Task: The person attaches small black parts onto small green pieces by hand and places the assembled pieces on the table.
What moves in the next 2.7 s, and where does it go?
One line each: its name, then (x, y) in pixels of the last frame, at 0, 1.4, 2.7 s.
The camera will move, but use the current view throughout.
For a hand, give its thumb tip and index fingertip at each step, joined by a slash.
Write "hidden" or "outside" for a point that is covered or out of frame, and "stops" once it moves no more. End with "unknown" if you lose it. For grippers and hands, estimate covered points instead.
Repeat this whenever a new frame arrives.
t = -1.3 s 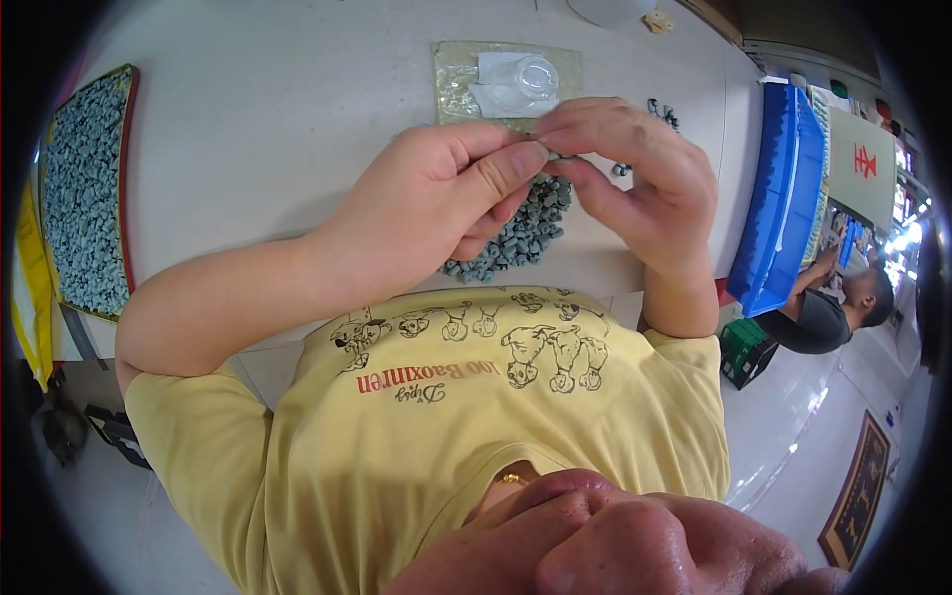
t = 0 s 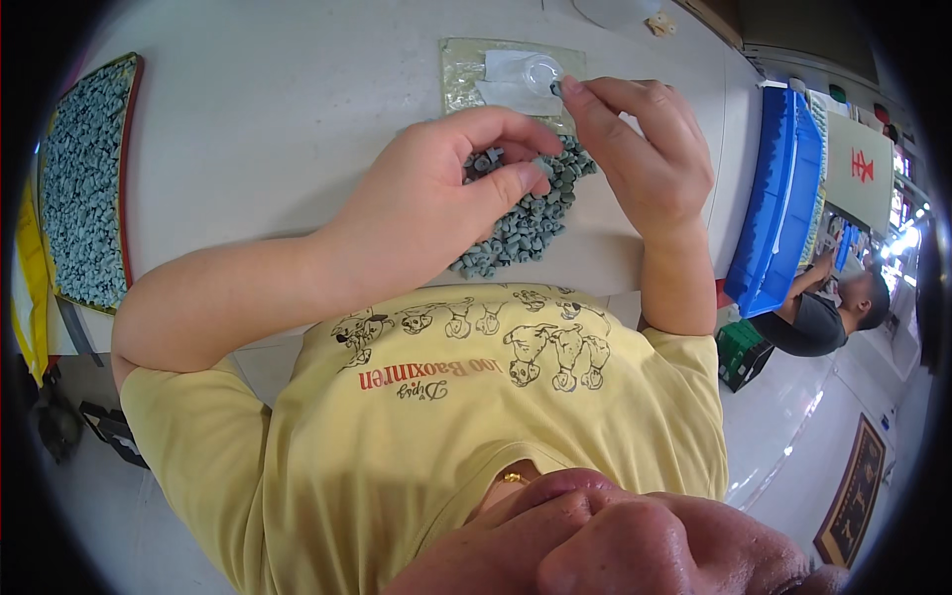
short strand of green and black pieces: (558, 88) (554, 142) (575, 143)
left hand: (533, 170)/(550, 159) (539, 115)/(531, 168) (551, 126)/(560, 161)
right hand: (585, 113)/(582, 87) (576, 157)/(582, 139) (588, 162)/(602, 143)

